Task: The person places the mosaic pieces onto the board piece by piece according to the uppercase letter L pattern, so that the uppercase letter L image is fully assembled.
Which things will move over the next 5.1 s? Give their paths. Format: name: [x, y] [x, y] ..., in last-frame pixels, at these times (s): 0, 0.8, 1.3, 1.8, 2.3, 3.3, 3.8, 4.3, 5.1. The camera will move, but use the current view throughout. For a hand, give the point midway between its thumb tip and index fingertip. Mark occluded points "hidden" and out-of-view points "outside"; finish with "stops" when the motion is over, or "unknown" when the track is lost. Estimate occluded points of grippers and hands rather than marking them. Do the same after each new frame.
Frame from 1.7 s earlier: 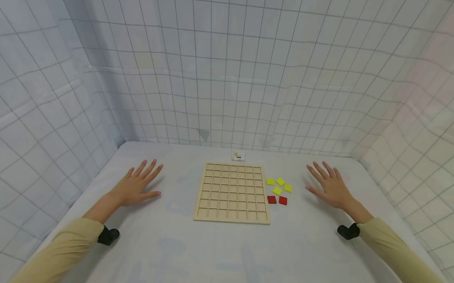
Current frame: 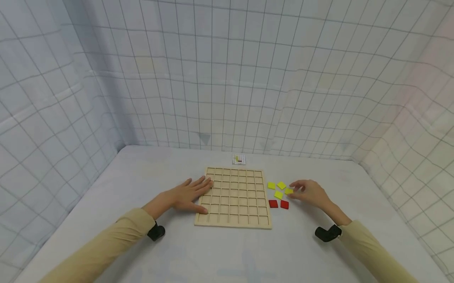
yellow square tile: [289, 191] [289, 190] [283, 182] [267, 177] [248, 175] [227, 176] stops
right hand: [282, 191] [283, 192] [276, 184] [260, 179] [242, 177] [221, 177] [220, 177] [219, 177] [228, 172]

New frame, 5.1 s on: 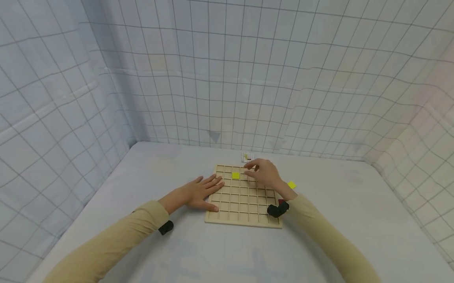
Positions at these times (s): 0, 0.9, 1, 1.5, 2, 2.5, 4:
yellow square tile: [292, 185] [292, 185] [292, 185] [291, 184] [292, 185] [291, 182] [243, 178]
right hand: [238, 170] [277, 171] [280, 173] [285, 183] [285, 187] [285, 183] [237, 179]

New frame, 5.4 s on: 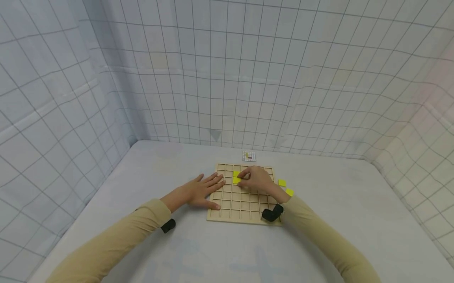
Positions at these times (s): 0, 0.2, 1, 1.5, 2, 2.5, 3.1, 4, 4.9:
yellow square tile: [282, 183] [282, 183] [282, 183] [282, 183] [282, 183] [282, 183] [282, 182] [267, 177] [242, 184]
right hand: [230, 181] [230, 181] [249, 169] [273, 171] [278, 180] [275, 184] [275, 183] [260, 178] [235, 184]

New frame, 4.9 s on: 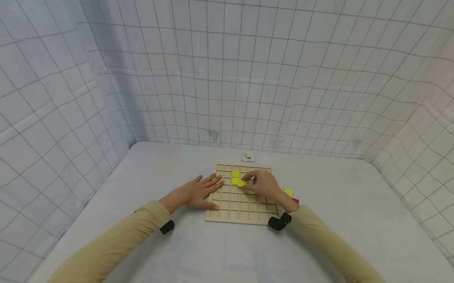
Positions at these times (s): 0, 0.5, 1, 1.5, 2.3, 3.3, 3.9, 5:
yellow square tile: [289, 192] [289, 192] [289, 192] [289, 192] hidden [288, 192] [287, 191] [254, 181]
right hand: [234, 184] [229, 188] [228, 188] [228, 188] [248, 178] [281, 191] [280, 193] [246, 182]

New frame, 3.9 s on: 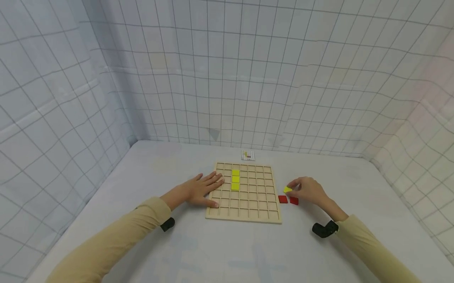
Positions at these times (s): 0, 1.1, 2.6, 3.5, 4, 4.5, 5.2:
yellow square tile: [287, 189] [254, 179] [234, 194] stops
right hand: [280, 191] [246, 180] [227, 194] [247, 186] [273, 191] [275, 201] [277, 197]

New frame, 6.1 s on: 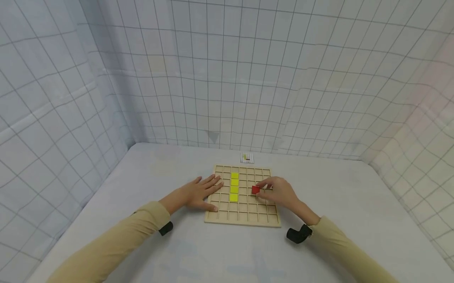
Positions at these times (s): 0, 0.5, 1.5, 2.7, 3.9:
red square tile: [255, 189] [245, 196] stops
red square tile: [293, 203] [293, 203] [293, 203] [293, 203] [286, 195]
right hand: [250, 191] [238, 197] [240, 198] [286, 201] [281, 196]

